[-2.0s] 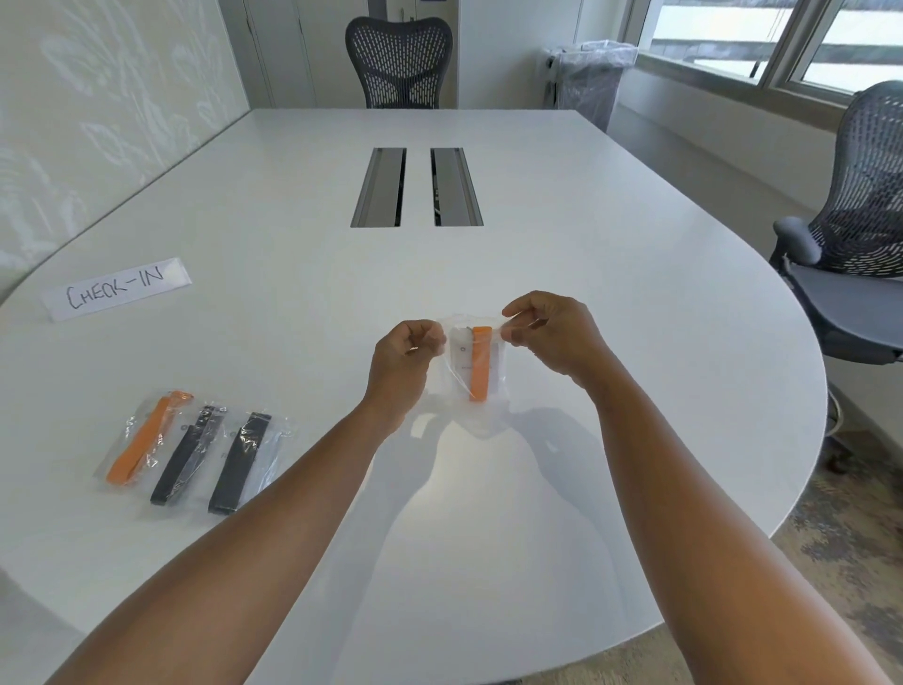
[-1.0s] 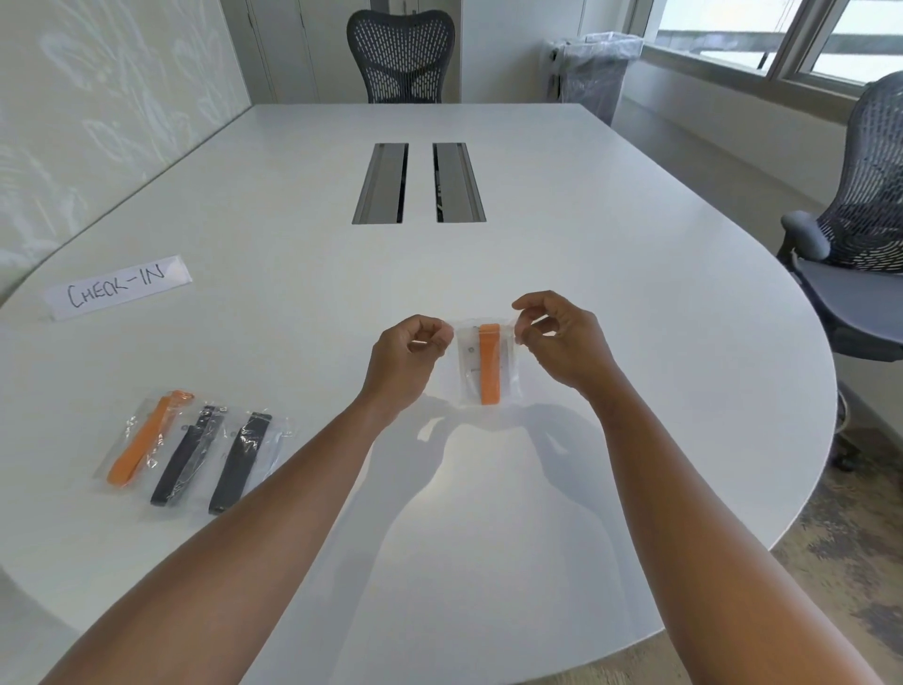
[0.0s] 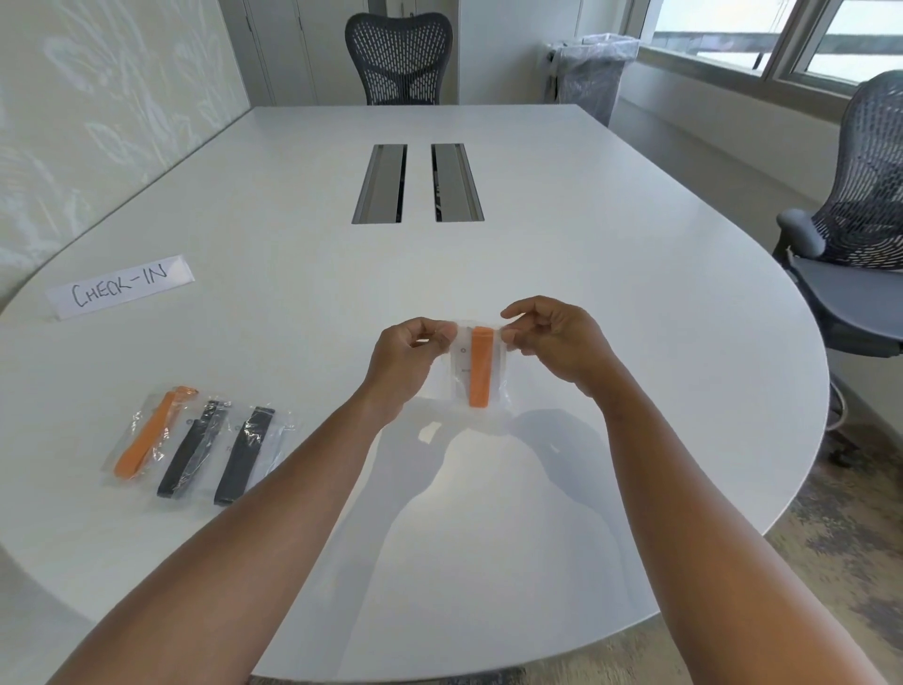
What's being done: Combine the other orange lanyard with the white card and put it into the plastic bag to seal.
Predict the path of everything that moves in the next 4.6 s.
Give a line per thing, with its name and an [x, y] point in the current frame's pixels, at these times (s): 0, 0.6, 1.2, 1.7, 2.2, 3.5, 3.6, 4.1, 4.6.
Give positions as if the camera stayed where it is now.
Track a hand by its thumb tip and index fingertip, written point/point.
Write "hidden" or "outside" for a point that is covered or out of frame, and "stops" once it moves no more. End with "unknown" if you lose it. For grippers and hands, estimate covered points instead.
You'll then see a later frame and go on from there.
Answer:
bagged orange lanyard with white card: [480, 367] [476, 385] [469, 388] [471, 371] [475, 377] [480, 383] [480, 383] [480, 379] [436, 372]
left hand: [453, 326]/[455, 334] [454, 336]/[456, 341] [441, 323]/[442, 355] [440, 325]/[440, 361] [447, 323]/[448, 356] [473, 341]/[458, 355] [476, 340]/[457, 353] [456, 325]/[458, 347] [398, 325]/[400, 360]
right hand: [508, 337]/[505, 322] [505, 352]/[517, 333] [502, 354]/[506, 341] [506, 337]/[514, 329] [499, 338]/[508, 329] [501, 345]/[508, 330] [501, 345]/[510, 335] [504, 338]/[505, 349] [465, 334]/[464, 344]

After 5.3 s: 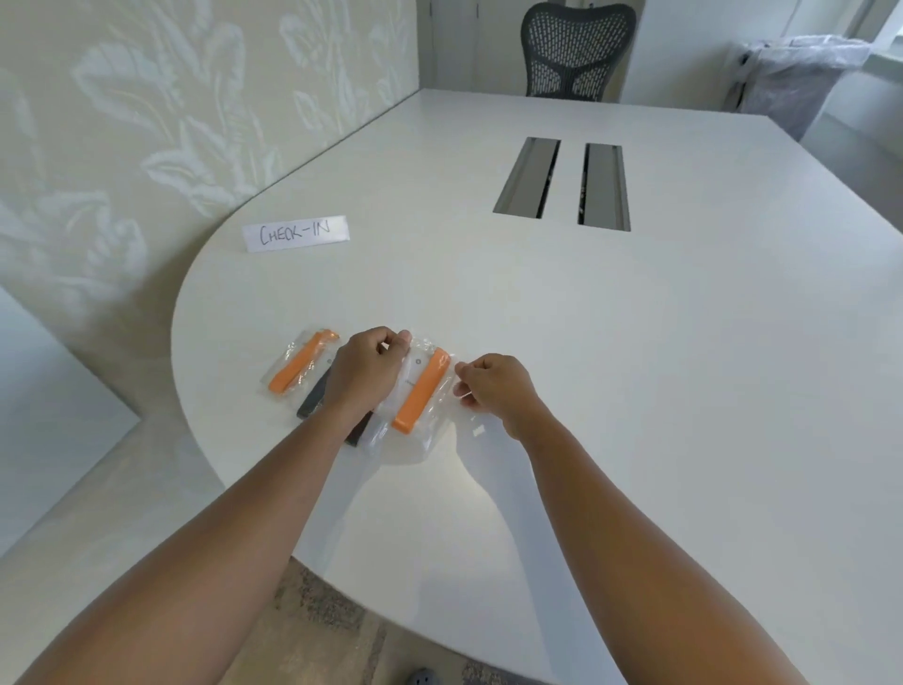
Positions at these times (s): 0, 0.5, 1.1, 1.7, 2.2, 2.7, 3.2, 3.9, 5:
bagged orange lanyard with white card: [420, 391] [402, 409] [400, 413] [398, 418] [386, 414] [371, 401] [372, 361] [347, 310] [340, 267]
bagged orange lanyard: [299, 362] [299, 362] [304, 359] [309, 357] [307, 379] [299, 362] [283, 350] [257, 312] [261, 265]
bagged black lanyard: [313, 398] [313, 398] [313, 398] [322, 386] [310, 384] [304, 365] [289, 346] [270, 300] [274, 256]
bagged black lanyard: [360, 428] [360, 428] [360, 428] [336, 406] [324, 401] [313, 389] [325, 355] [304, 300] [296, 253]
left hand: [404, 331]/[403, 361] [380, 348]/[375, 358] [329, 328]/[328, 340] [325, 337]/[283, 346] [339, 380]/[321, 383] [325, 381]/[334, 369] [319, 357]/[326, 348] [276, 308]/[280, 311] [272, 251]/[242, 258]
right hand: [465, 365]/[465, 380] [446, 385]/[459, 391] [425, 368]/[456, 387] [397, 381]/[420, 411] [378, 384]/[411, 406] [365, 378]/[385, 403] [351, 338]/[377, 340] [322, 291]/[341, 306] [332, 244]/[354, 246]

